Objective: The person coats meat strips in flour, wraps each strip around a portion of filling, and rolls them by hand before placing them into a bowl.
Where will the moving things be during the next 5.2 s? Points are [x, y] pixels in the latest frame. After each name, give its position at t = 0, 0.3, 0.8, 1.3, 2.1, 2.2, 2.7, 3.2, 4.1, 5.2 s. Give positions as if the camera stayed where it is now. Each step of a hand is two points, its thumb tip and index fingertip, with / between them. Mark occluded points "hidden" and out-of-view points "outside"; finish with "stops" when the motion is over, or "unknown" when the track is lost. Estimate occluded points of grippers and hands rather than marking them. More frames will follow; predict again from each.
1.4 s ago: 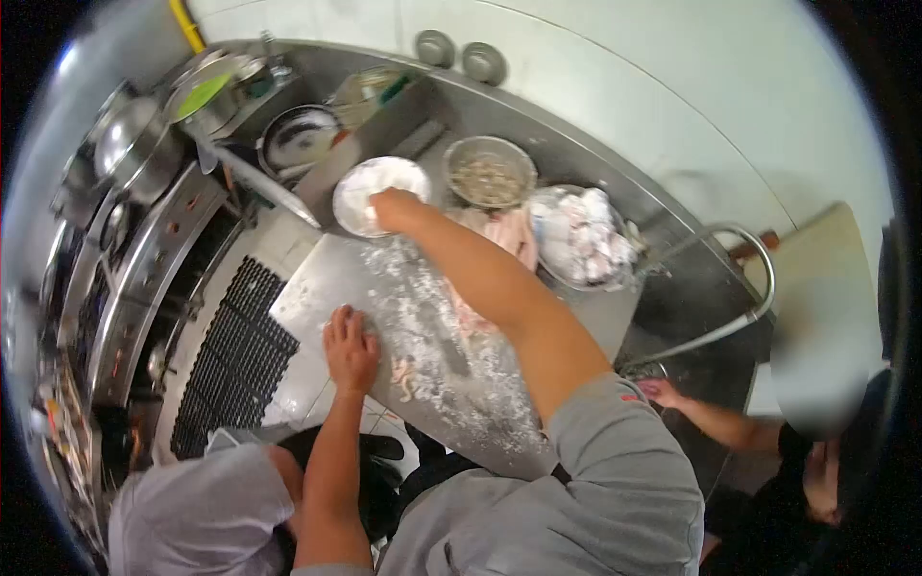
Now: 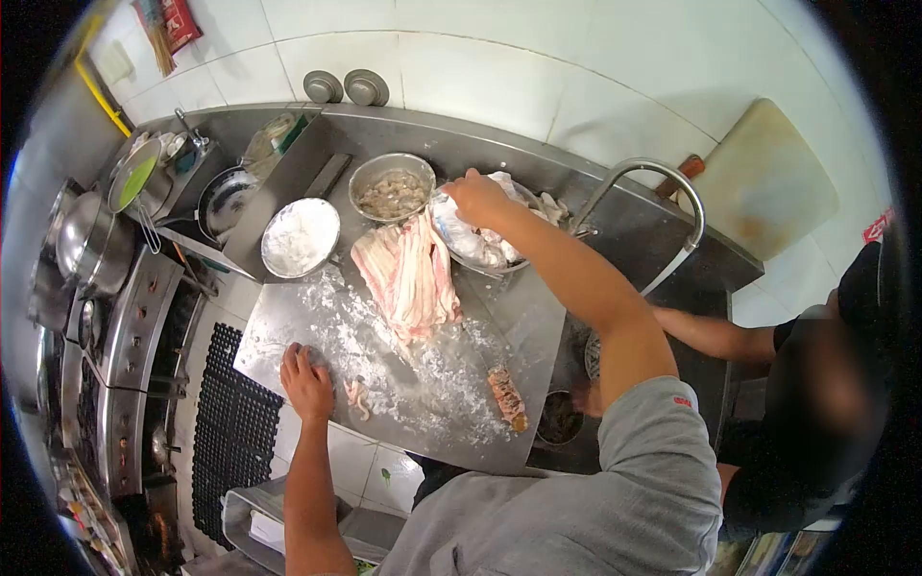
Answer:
pink streaky meat strip: hidden hidden hidden hidden hidden hidden hidden [388, 271] [378, 214] [355, 313]
left hand: [315, 371]/[305, 349] [316, 369]/[304, 350] [314, 369]/[303, 352] [313, 369]/[302, 352] [311, 368]/[301, 352] [312, 369]/[302, 353] [313, 368]/[302, 352] [405, 325]/[401, 300] [402, 321]/[396, 301] [346, 299]/[346, 298]
right hand: [462, 208]/[451, 195] [464, 212]/[453, 188] [426, 264]/[416, 250] [413, 294]/[401, 289] [403, 301]/[396, 295] [403, 302]/[393, 295] [388, 263]/[388, 251] [379, 258]/[382, 248] [379, 180]/[389, 167] [368, 302]/[362, 290]

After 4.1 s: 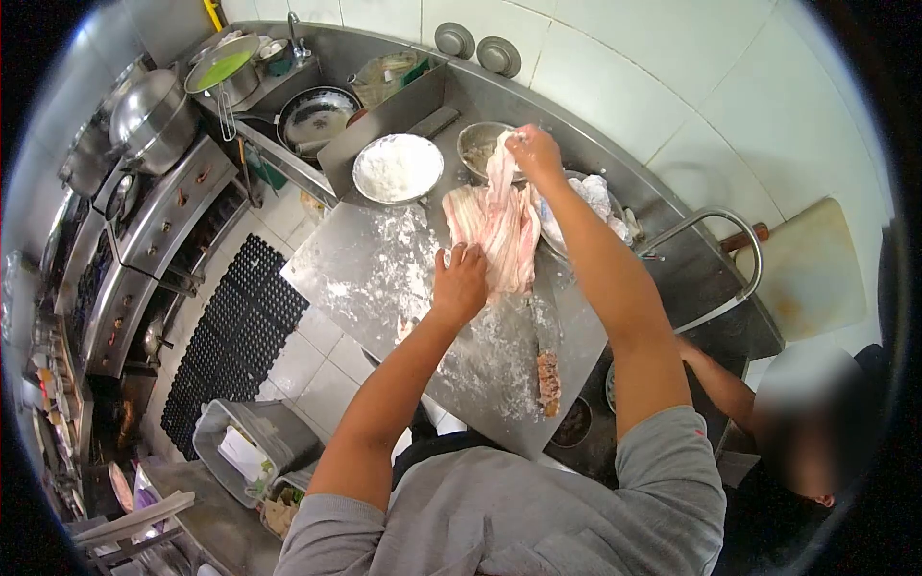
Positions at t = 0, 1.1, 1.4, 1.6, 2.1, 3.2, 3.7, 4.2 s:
pink streaky meat strip: [500, 170] [465, 254] [456, 312] [448, 321] [415, 330] [459, 318] [452, 322] [465, 333]
left hand: [481, 277]/[481, 257] [455, 235]/[451, 234] [445, 280]/[439, 276] [442, 303]/[437, 298] [402, 327]/[398, 322] [449, 287]/[443, 282] [437, 280]/[434, 268] [482, 276]/[480, 265]
right hand: [507, 140]/[515, 133] [473, 245]/[466, 233] [467, 330]/[465, 320] [470, 269]/[469, 255] [413, 189]/[408, 181] [470, 336]/[461, 329] [471, 350]/[474, 335] [513, 309]/[515, 301]

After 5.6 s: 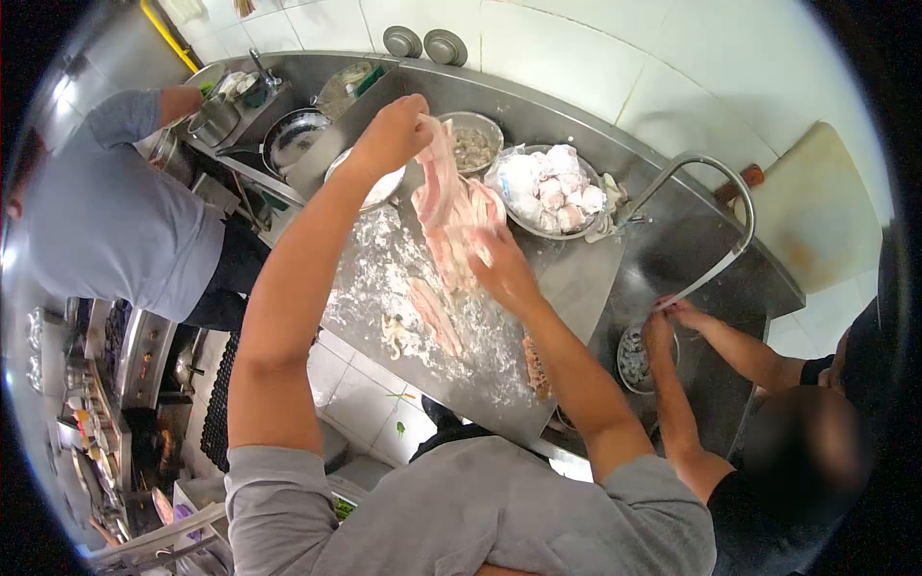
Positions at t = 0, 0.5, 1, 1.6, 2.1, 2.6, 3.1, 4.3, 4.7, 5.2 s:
pink streaky meat strip: [438, 176] [438, 175] [415, 171] [407, 260] [420, 249] [451, 287] [442, 289] [376, 246] [342, 296] [388, 287]
left hand: [423, 128]/[421, 117] [434, 112]/[427, 99] [407, 121]/[411, 121] [397, 217]/[400, 217] [396, 221]/[385, 202] [444, 276]/[437, 271] [435, 284]/[434, 284] [354, 261]/[358, 259] [343, 284]/[351, 274] [383, 277]/[383, 271]
right hand: [473, 256]/[477, 231] [448, 191]/[455, 178] [461, 185]/[462, 164] [432, 287]/[428, 284] [441, 273]/[437, 267] [453, 281]/[446, 279] [448, 282]/[439, 283] [447, 212]/[434, 212] [468, 209]/[485, 188] [402, 293]/[404, 295]

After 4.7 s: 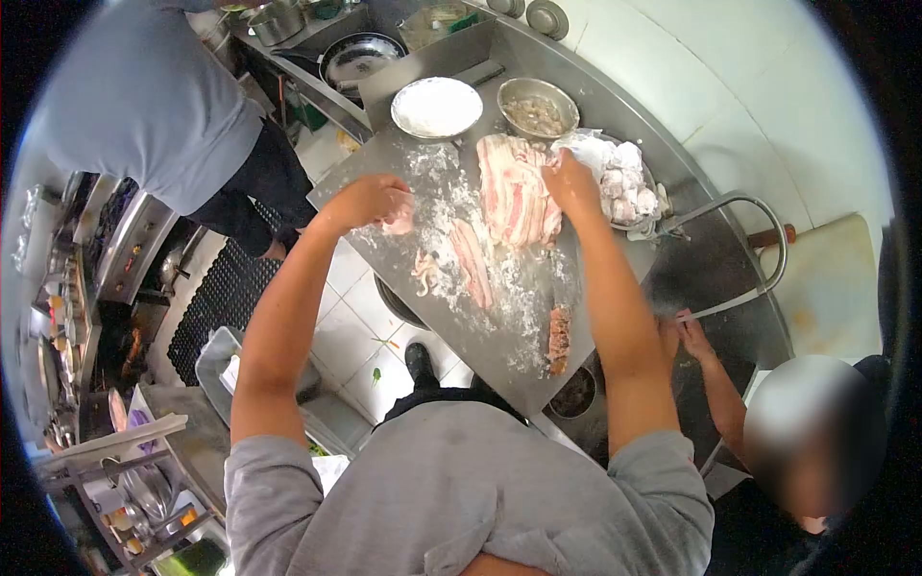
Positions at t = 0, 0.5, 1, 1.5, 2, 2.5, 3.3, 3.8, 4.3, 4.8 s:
pink streaky meat strip: [399, 213] [452, 217] [421, 230] [308, 263] [323, 261] [450, 234] [478, 284] stops
left hand: [398, 203]/[407, 195] [446, 207]/[443, 201] [401, 188]/[399, 181] [287, 245]/[288, 232] [305, 255]/[308, 245] [435, 211]/[437, 205] [465, 248]/[464, 240] [466, 244]/[466, 239] [394, 229]/[395, 201] [399, 229]/[399, 199]
right hand: [542, 170]/[561, 157] [457, 229]/[456, 232] [434, 239]/[433, 240] [443, 131]/[438, 125] [448, 201]/[439, 200] [473, 241]/[458, 237] [490, 308]/[494, 292] [495, 323]/[502, 299] [506, 253]/[502, 245] [549, 128]/[549, 121]

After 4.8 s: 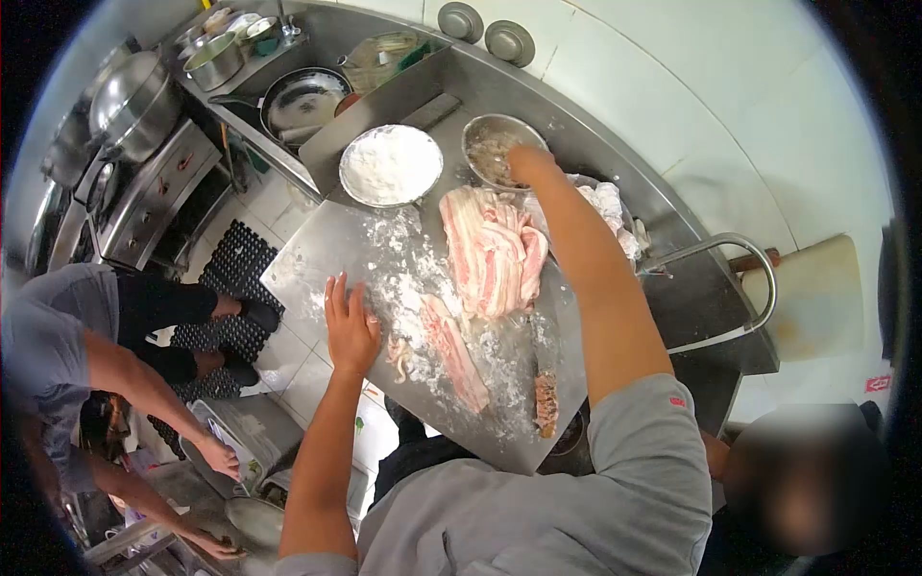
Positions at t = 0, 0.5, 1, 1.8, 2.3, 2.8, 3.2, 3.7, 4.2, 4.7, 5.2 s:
pink streaky meat strip: [454, 353] [454, 353] [454, 353] [454, 353] [454, 353] [454, 353] [454, 353] [454, 353] [454, 353] [454, 353] [465, 369]
portion of grey shrimp filling: hidden hidden hidden hidden hidden hidden [521, 176] [418, 170] [398, 174] [457, 362] [476, 382]
left hand: [366, 317]/[360, 285] [367, 313]/[361, 288] [369, 312]/[363, 288] [370, 313]/[364, 291] [371, 312]/[364, 290] [370, 313]/[363, 290] [372, 313]/[364, 291] [372, 313]/[364, 291] [369, 314]/[361, 293] [417, 356]/[421, 340] [464, 388]/[465, 377]
right hand: [517, 173]/[517, 164] [518, 146]/[509, 144] [527, 154]/[524, 147] [486, 149]/[483, 146] [525, 151]/[526, 151] [503, 159]/[510, 155] [525, 184]/[531, 180] [416, 175]/[416, 163] [409, 173]/[405, 168] [474, 364]/[459, 354] [502, 395]/[492, 381]

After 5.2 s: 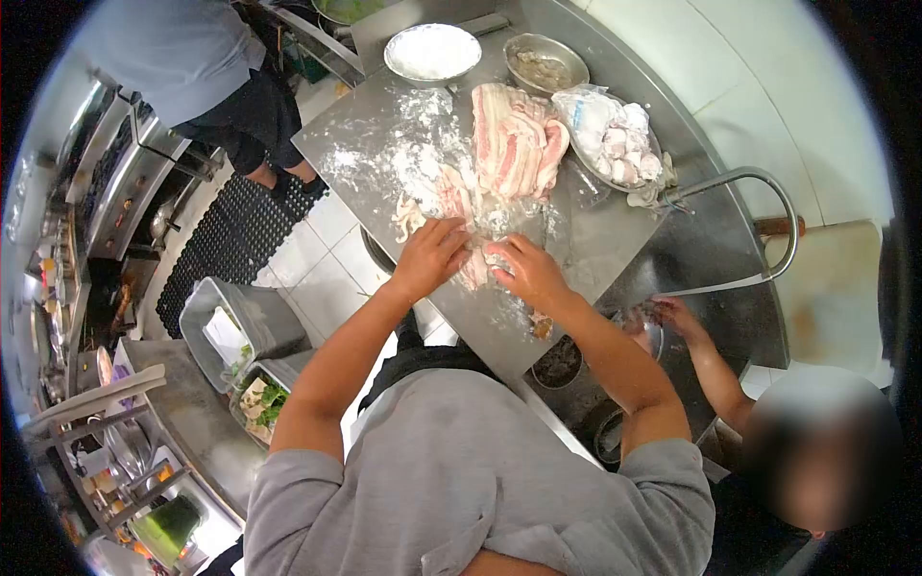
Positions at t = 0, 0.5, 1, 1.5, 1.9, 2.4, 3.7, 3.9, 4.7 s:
pink streaky meat strip: [470, 245] [466, 244] [469, 249] [458, 203] [463, 210] [462, 213] [456, 192] [461, 197] [457, 189]
left hand: [463, 252]/[466, 238] [459, 248]/[463, 234] [458, 248]/[461, 236] [463, 248]/[474, 227] [460, 240]/[468, 222] [459, 238]/[464, 220] [457, 227]/[462, 205] [456, 224]/[462, 203] [446, 220]/[457, 195]
right hand: [500, 271]/[493, 249] [483, 299]/[480, 281] [487, 262]/[488, 249] [462, 197]/[458, 189] [482, 241]/[477, 226] [478, 260]/[479, 255] [480, 197]/[475, 180] [476, 232]/[467, 212] [469, 210]/[461, 186]

